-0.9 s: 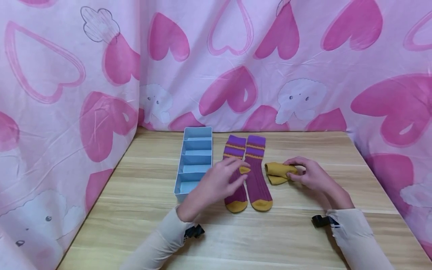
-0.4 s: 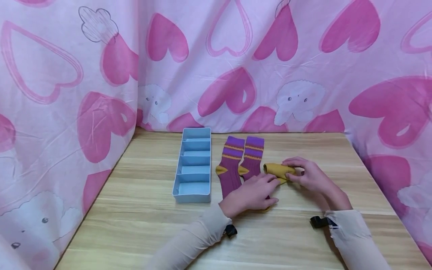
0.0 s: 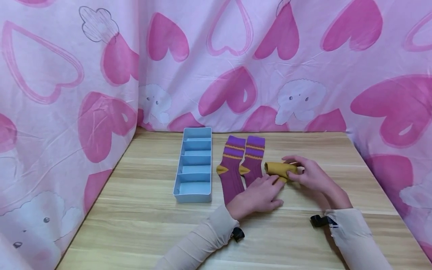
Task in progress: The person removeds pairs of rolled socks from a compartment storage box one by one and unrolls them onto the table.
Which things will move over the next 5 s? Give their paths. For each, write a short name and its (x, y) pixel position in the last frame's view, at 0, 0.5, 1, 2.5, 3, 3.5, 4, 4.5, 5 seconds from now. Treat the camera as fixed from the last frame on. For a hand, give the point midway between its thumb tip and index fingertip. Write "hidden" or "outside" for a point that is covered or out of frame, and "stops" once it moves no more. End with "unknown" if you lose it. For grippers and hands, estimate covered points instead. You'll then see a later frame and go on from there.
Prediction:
mustard yellow sock with striped cuff: (281, 170) (282, 168) (283, 170) (286, 177) (286, 179) (287, 180) (289, 183) (289, 182) (289, 179)
left hand: (286, 195) (287, 194) (287, 197) (291, 207) (290, 208) (290, 211) (294, 216) stops
right hand: (286, 168) (285, 169) (286, 167) (289, 164) (287, 167) (288, 162) (289, 163) (292, 160) (289, 156)

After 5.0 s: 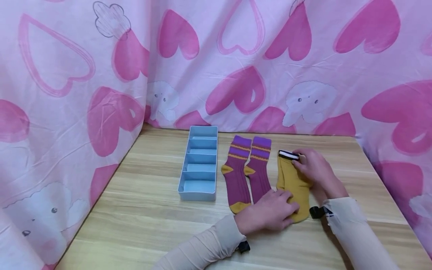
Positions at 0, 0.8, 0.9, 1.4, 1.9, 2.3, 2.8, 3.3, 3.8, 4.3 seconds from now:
mustard yellow sock with striped cuff: (295, 182) (295, 180) (295, 180) (295, 178) (295, 177) (299, 177) (299, 180) (306, 180) (310, 177) (312, 177)
left hand: (298, 219) (298, 219) (298, 219) (297, 222) (295, 219) (305, 215) (289, 199) (286, 205) (287, 205) (290, 209)
right hand: (295, 158) (294, 151) (294, 150) (293, 149) (295, 149) (301, 144) (300, 153) (307, 155) (315, 154) (317, 156)

